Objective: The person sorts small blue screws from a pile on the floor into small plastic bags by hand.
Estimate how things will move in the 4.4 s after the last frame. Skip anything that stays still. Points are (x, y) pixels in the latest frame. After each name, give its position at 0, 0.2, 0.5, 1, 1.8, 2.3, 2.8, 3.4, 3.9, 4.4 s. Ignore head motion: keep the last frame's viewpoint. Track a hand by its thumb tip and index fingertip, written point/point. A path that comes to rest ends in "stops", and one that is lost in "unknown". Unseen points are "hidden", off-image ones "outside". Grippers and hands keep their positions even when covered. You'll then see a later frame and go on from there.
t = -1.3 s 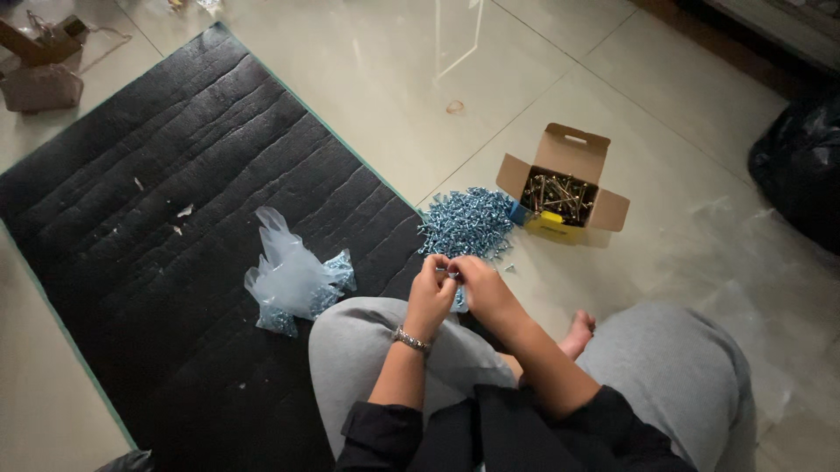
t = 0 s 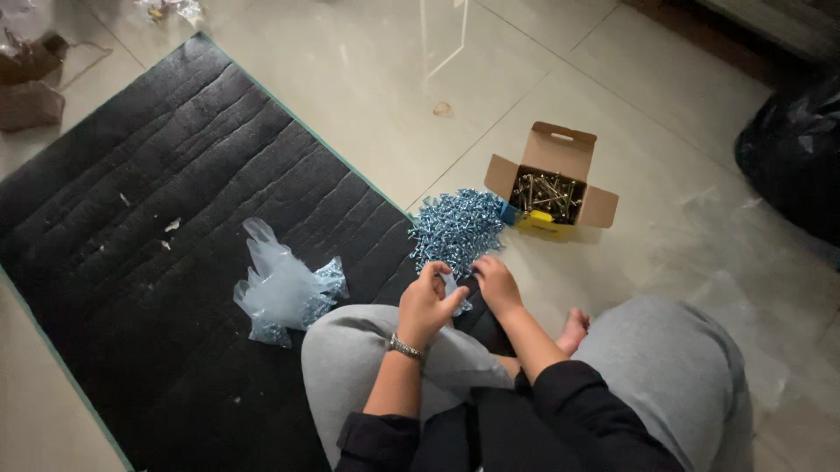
left hand: (463, 292)/(448, 275) (451, 291)/(447, 273) (442, 289)/(444, 271) (433, 287)/(436, 269) (443, 283)/(439, 266) (442, 284)/(442, 267) stops
right hand: (474, 273)/(472, 265) (482, 269)/(476, 264) (478, 277)/(476, 264) (485, 256)/(485, 249) (464, 256)/(458, 258) (468, 275)/(445, 271) (469, 291)/(456, 285) (479, 287)/(475, 258) (481, 275)/(477, 264) (493, 251)/(487, 245)

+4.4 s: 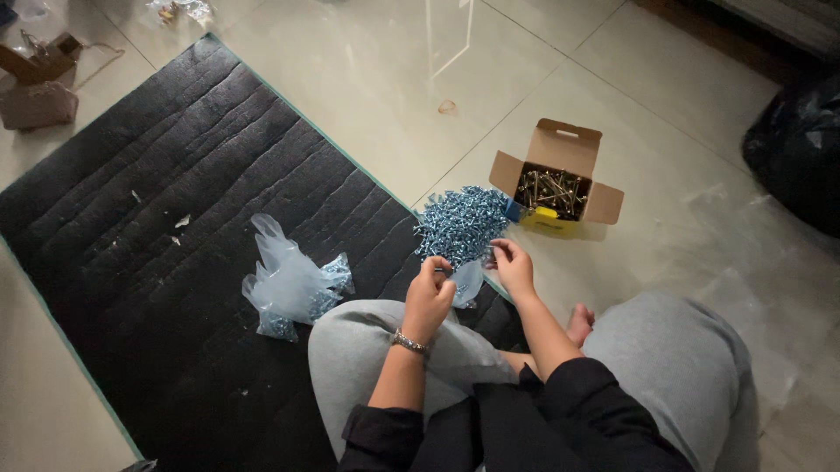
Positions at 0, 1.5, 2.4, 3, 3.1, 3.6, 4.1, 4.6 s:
right hand: (497, 248)/(492, 242) (498, 244)/(498, 236) (500, 268)/(504, 260) (488, 248)/(487, 233) (477, 255)/(474, 241) (462, 287)/(462, 278) (460, 280)/(479, 289) (471, 274)/(483, 284)

